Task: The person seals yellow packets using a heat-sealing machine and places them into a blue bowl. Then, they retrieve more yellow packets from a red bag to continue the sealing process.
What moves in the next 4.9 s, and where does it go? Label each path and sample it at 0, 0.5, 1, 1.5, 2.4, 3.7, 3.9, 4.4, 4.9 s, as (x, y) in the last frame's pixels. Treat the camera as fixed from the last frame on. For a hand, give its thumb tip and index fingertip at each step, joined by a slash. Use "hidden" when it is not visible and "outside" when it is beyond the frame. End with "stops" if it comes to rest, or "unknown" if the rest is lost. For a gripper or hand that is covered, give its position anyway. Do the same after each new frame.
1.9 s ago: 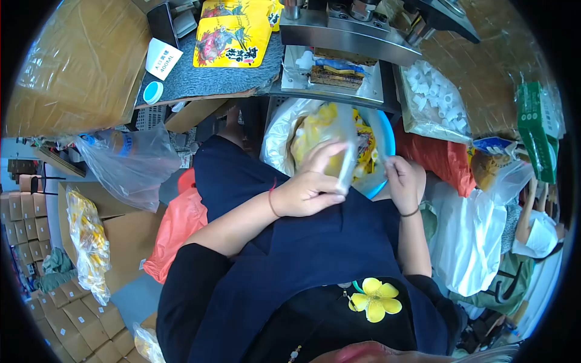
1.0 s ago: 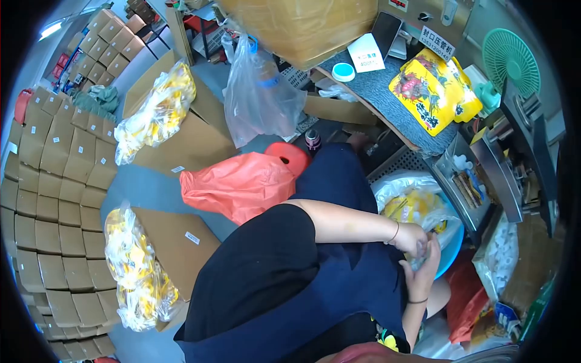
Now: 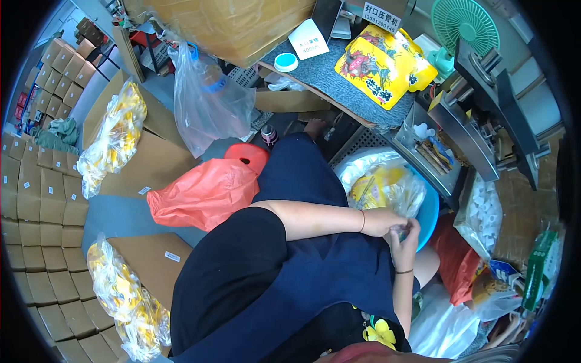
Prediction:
clear plastic bag of yellow pouches: (386, 192) (383, 191) (383, 193) (368, 223) hidden hidden hidden hidden hidden
red woven sack: (204, 193) (204, 193) (204, 193) (204, 193) (204, 193) (222, 186) (203, 185) (231, 198) (260, 201)
left hand: (394, 230)/(401, 229) (400, 226)/(401, 222) (388, 227)/(386, 224) (365, 266)/(353, 264) unknown
right hand: (393, 231)/(399, 231) (405, 222)/(400, 213) (395, 233)/(393, 231) (421, 240)/(423, 235) unknown

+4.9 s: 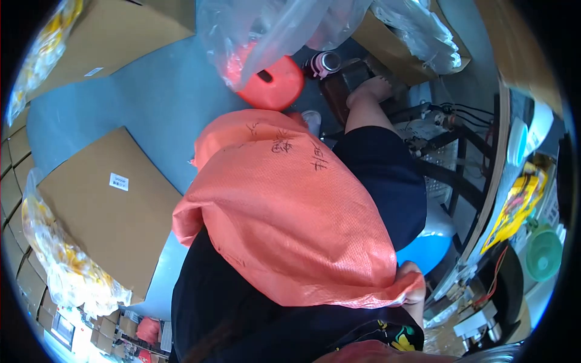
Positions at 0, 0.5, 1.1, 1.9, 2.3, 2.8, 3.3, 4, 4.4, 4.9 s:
red woven sack: (289, 209) (294, 202) (289, 202) (169, 187) (114, 164) (222, 139) stops
stack of yellow pouches: hidden hidden hidden (138, 289) outside (380, 307) (383, 332) (353, 337) (363, 338) (375, 327)
stack of yellow pouches: hidden hidden hidden hidden outside (393, 353) outside hidden hidden hidden
left hand: (267, 161)/(261, 151) (280, 140)/(274, 132) (282, 144)/(277, 133) (144, 310)/(127, 282) outside (391, 350)/(404, 332) (395, 362)/(389, 361) outside/(385, 346) outside/(379, 344) (370, 357)/(390, 339)
right hand: (400, 225)/(393, 220) (345, 59)/(344, 64) (386, 187)/(382, 182) (280, 277)/(267, 267) (297, 324)/(293, 319) (403, 358)/(409, 345) outside outside/(399, 350) outside/(394, 351) (388, 359)/(381, 359)

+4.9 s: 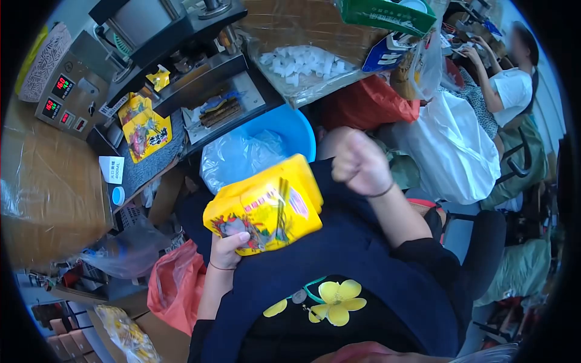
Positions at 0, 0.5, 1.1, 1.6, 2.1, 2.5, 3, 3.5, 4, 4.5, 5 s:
stack of yellow pouches: (265, 209) (246, 194) (151, 180) (148, 115) (150, 133) (151, 131) (149, 136) stops
blue plastic basin: (268, 147) (268, 147) (268, 147) (268, 147) (268, 147) (262, 155) (263, 160) (248, 156) stops
clear plastic liner bag: (241, 159) (241, 159) (241, 159) (241, 159) (241, 159) (241, 159) (241, 159) (238, 171) (265, 164) stops
left hand: (247, 235)/(244, 202) (243, 208)/(226, 183) (136, 203)/(130, 176) (138, 123)/(130, 116) (149, 148)/(112, 141) (151, 148)/(115, 139) (214, 192)/(222, 194) (211, 185)/(209, 191) (232, 167)/(229, 162) (206, 136)/(203, 133) (206, 186)/(203, 183)
right hand: (350, 141)/(350, 159) (281, 188)/(270, 196) (444, 62)/(440, 66) (426, 67)/(428, 67) (327, 120)/(331, 107) (303, 152)/(314, 130) (303, 211)/(305, 211) (265, 185)/(268, 183) (314, 124)/(310, 120) (307, 97)/(306, 93) (321, 147)/(319, 138)

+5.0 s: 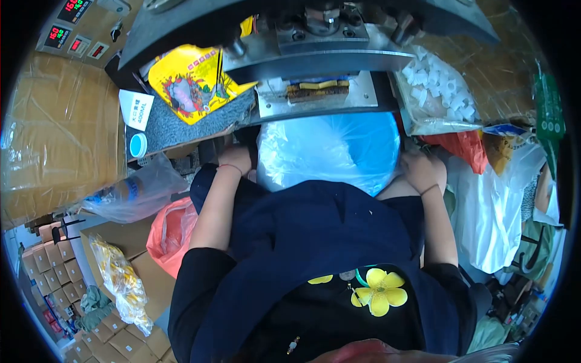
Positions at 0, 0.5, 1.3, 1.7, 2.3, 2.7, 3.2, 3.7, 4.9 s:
clear plastic liner bag: (325, 152) (326, 161) (270, 178) stops
yellow printed pouch: hidden hidden hidden (191, 79) (282, 139) (349, 189) (356, 184) (322, 132) (310, 152)
white plastic spout: hidden hidden hidden hidden (354, 168) (360, 153) (376, 133) hidden hidden
left hand: (252, 152)/(248, 145) (274, 203)/(274, 202) (219, 104)/(203, 81) (209, 82)/(200, 59) (272, 158)/(270, 145) (341, 182)/(349, 180) (354, 185)/(364, 180) (319, 137)/(326, 116) (346, 184)/(355, 177)
right hand: (398, 167)/(400, 155) (369, 215)/(369, 209) (420, 94)/(414, 84) (417, 93)/(414, 76) (368, 154)/(368, 149) (357, 138)/(361, 130) (380, 118)/(373, 105) (413, 86)/(413, 74) (368, 126)/(363, 118)

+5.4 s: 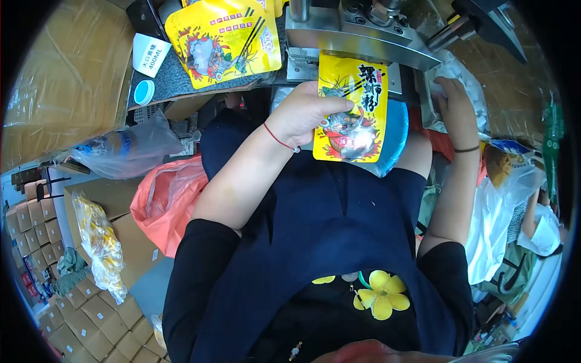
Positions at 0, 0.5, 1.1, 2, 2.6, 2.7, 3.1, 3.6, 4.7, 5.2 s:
yellow printed pouch: hidden (279, 70) (374, 139) (388, 151) (363, 127) (358, 109) (352, 109) (352, 109) hidden hidden
yellow printed pouch: hidden hidden hidden hidden hidden hidden hidden (358, 125) (345, 114) (345, 114)
yellow printed pouch: hidden hidden hidden hidden hidden hidden hidden hidden (220, 35) (295, 73)
white plastic spout: (437, 89) (411, 102) (396, 100) (412, 104) (371, 68) hidden hidden hidden hidden hidden
white plastic spout: hidden hidden hidden hidden hidden hidden hidden (388, 81) hidden (350, 97)
white plastic spout: hidden hidden hidden hidden hidden hidden hidden hidden (439, 96) (415, 114)
left hand: (352, 99)/(357, 86) (265, 86)/(270, 78) (364, 143)/(367, 143) (373, 156)/(373, 150) (358, 126)/(364, 115) (353, 108)/(359, 98) (265, 67)/(252, 46) (340, 131)/(339, 127) (239, 45)/(228, 17) (266, 91)/(266, 84)
right hand: (437, 92)/(439, 80) (417, 104)/(418, 95) (404, 98)/(404, 92) (418, 105)/(418, 102) (445, 104)/(444, 88) (443, 103)/(442, 87) (454, 94)/(458, 84) (387, 99)/(391, 90) (440, 98)/(435, 82) (422, 110)/(420, 103)

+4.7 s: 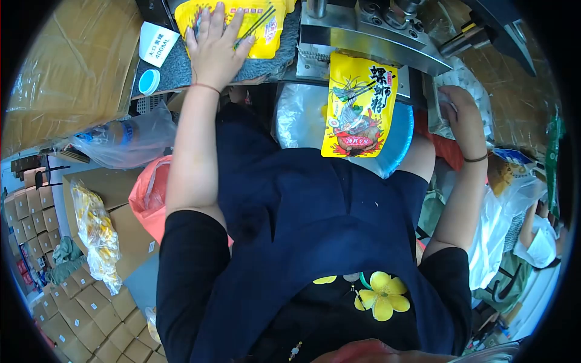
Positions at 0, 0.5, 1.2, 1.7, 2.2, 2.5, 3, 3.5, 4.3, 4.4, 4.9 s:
yellow printed pouch: (231, 27) (307, 69) (372, 136) (349, 113) (349, 113) (349, 113) (349, 113) hidden hidden hidden hidden
yellow printed pouch: hidden hidden hidden hidden (353, 108) (387, 147) (387, 156) (363, 120) (363, 120) (363, 120) hidden
yellow printed pouch: hidden hidden hidden hidden hidden hidden hidden hidden (385, 159) (388, 158) (359, 109)
white plastic spout: (447, 102) (423, 118) hidden hidden hidden hidden hidden hidden hidden hidden hidden
white plastic spout: hidden hidden hidden hidden hidden (423, 91) (398, 99) hidden hidden hidden hidden
left hand: (249, 38)/(240, 10) (276, 86)/(276, 79) (369, 140)/(377, 131) (271, 53)/(256, 28) (325, 114)/(323, 108) (368, 141)/(368, 133) (379, 151)/(388, 141) (308, 61)/(289, 45) (379, 152)/(386, 150) (381, 159)/(387, 156) (308, 57)/(290, 40)
right hand: (447, 104)/(444, 88) (431, 114)/(429, 107) (450, 101)/(452, 90) (458, 107)/(459, 94) (408, 102)/(406, 92) (424, 93)/(423, 85) (446, 92)/(440, 76) (451, 98)/(451, 85) (414, 111)/(407, 104) (433, 103)/(426, 93) (456, 103)/(456, 88)

